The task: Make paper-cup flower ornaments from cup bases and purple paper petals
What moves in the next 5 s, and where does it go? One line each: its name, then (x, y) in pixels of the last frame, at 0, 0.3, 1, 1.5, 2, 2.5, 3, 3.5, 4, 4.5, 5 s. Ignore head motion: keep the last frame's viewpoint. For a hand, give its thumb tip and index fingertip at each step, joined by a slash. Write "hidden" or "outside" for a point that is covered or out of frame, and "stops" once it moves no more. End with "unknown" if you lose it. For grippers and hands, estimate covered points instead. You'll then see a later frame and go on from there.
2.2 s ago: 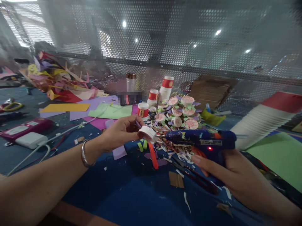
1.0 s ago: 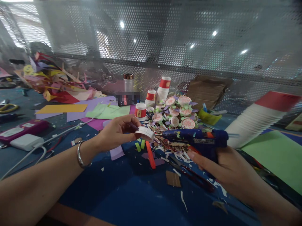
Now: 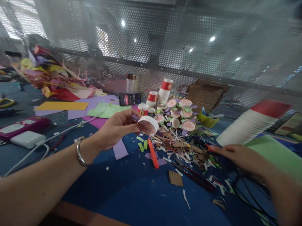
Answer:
blue hot glue gun: (202, 142) (204, 143) (211, 147) stops
paper cup base with purple petals: (148, 126) (145, 121) (141, 115) (142, 115) (143, 117) (145, 119) (145, 124) (147, 132) (148, 136) (148, 138) (146, 131)
green paper petal: hidden hidden hidden (154, 146) (146, 155) (149, 150) (153, 145) (158, 137) (156, 142) (156, 145) (157, 137)
left hand: (145, 127)/(142, 121) (142, 122)/(139, 116) (137, 117)/(134, 112) (138, 118)/(135, 113) (140, 120)/(137, 115) (141, 123)/(137, 116) (141, 124)/(140, 123) (145, 129)/(143, 129) (146, 132)/(145, 129) (147, 133)/(147, 132) (143, 127)/(142, 125)
right hand: (211, 144)/(227, 161) (179, 139)/(182, 144) (134, 138)/(136, 136) (150, 140)/(150, 141) (150, 150)/(149, 149) (147, 156)/(146, 157) (159, 140)/(160, 140) (160, 138)/(161, 140) (156, 142)/(159, 144) (154, 144)/(160, 143) (155, 141)/(156, 141)

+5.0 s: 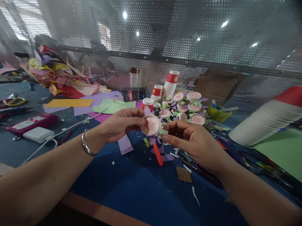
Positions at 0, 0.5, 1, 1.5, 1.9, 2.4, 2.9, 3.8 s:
paper cup base with purple petals: (151, 126) (143, 109) (144, 110) (142, 112) (146, 125) (146, 133) (145, 136) (144, 135)
green paper petal: (163, 131) (153, 106) (154, 115) (155, 123) (156, 130) (156, 143) (153, 148) (153, 149)
green paper petal: (146, 143) (146, 142) (151, 137) (158, 132) (164, 128) (160, 127) (155, 132) (155, 133)
left hand: (148, 121)/(147, 119) (140, 108)/(137, 108) (141, 109)/(137, 109) (139, 110)/(136, 109) (143, 121)/(143, 118) (148, 127)/(147, 127) (145, 131)/(145, 133) (143, 132)/(146, 132)
right hand: (161, 136)/(162, 135) (146, 146)/(148, 144) (147, 142)/(149, 144) (158, 131)/(160, 134) (166, 126)/(168, 126) (167, 131)/(163, 126) (167, 138)/(157, 138) (168, 143)/(155, 139)

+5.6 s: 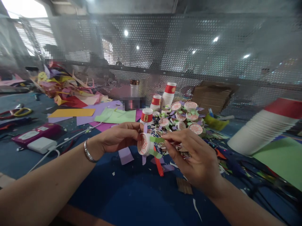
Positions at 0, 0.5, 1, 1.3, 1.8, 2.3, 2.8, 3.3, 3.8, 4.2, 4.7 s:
paper cup base with purple petals: (144, 144) (149, 134) (154, 136) (152, 152) (151, 158) (147, 168) (146, 168) (146, 169) (146, 170) (150, 142) (153, 139)
green paper petal: (156, 153) hidden hidden hidden (142, 167) (144, 183) (143, 184) (142, 184) (142, 188) hidden hidden
green paper petal: (157, 139) (161, 130) (151, 136) (147, 139) (150, 150) (153, 163) (157, 177) (157, 177) (156, 178) (161, 161) (166, 139)
left hand: (142, 140)/(146, 135) (147, 139)/(145, 129) (155, 141)/(150, 135) (149, 126)/(151, 128) (154, 146)/(155, 145) (150, 165)/(149, 155) (150, 160)/(146, 155) (150, 155)/(145, 155) (143, 186)/(149, 164) (154, 155)/(155, 135) (158, 154)/(152, 132)
right hand: (168, 144)/(163, 139) (170, 132)/(172, 139) (161, 139)/(161, 141) (158, 149)/(159, 152) (156, 155)/(158, 158) (153, 161)/(156, 166) (158, 155)/(160, 160) (160, 159)/(161, 163) (161, 157)/(159, 161) (164, 138)/(162, 138) (159, 143)/(159, 144)

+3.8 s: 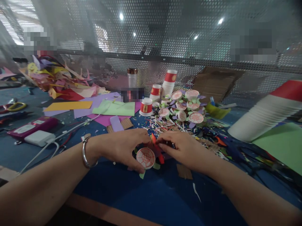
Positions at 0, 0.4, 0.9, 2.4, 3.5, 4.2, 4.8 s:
paper cup base with purple petals: (146, 158) (150, 130) (152, 127) (154, 128) (151, 125) (152, 126) (148, 132)
green paper petal: (157, 166) (161, 149) (166, 127) (167, 124) (163, 119) hidden hidden
left hand: (143, 173)/(149, 153) (154, 143)/(154, 123) (158, 141)/(152, 120) (160, 142)/(151, 121) (158, 135)/(146, 119) (153, 125)/(147, 116) (149, 118)/(149, 124)
right hand: (161, 145)/(159, 149) (164, 125)/(162, 126) (159, 131)/(159, 132) (163, 126)/(163, 133) (157, 129)/(161, 133) (159, 129)/(160, 130) (155, 133)/(155, 135)

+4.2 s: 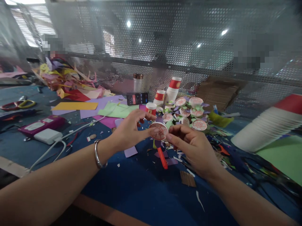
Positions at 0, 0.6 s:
paper cup base with purple petals: (158, 131) (154, 137)
left hand: (160, 130)/(154, 121) (156, 123)/(155, 129)
right hand: (165, 134)/(166, 135) (161, 138)/(161, 140)

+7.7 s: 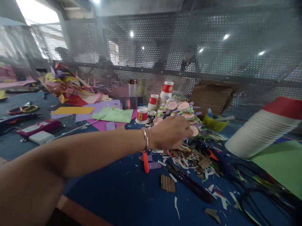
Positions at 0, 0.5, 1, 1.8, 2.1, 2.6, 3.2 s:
green paper petal: hidden (132, 148) (135, 147) (138, 145) (139, 147) (144, 144) (144, 154)
left hand: (183, 135)/(186, 136) (157, 222)/(168, 215) (136, 144)/(136, 139) (141, 149)/(139, 142) (140, 152)/(139, 147) (147, 145)/(148, 140) (145, 149)/(144, 151)

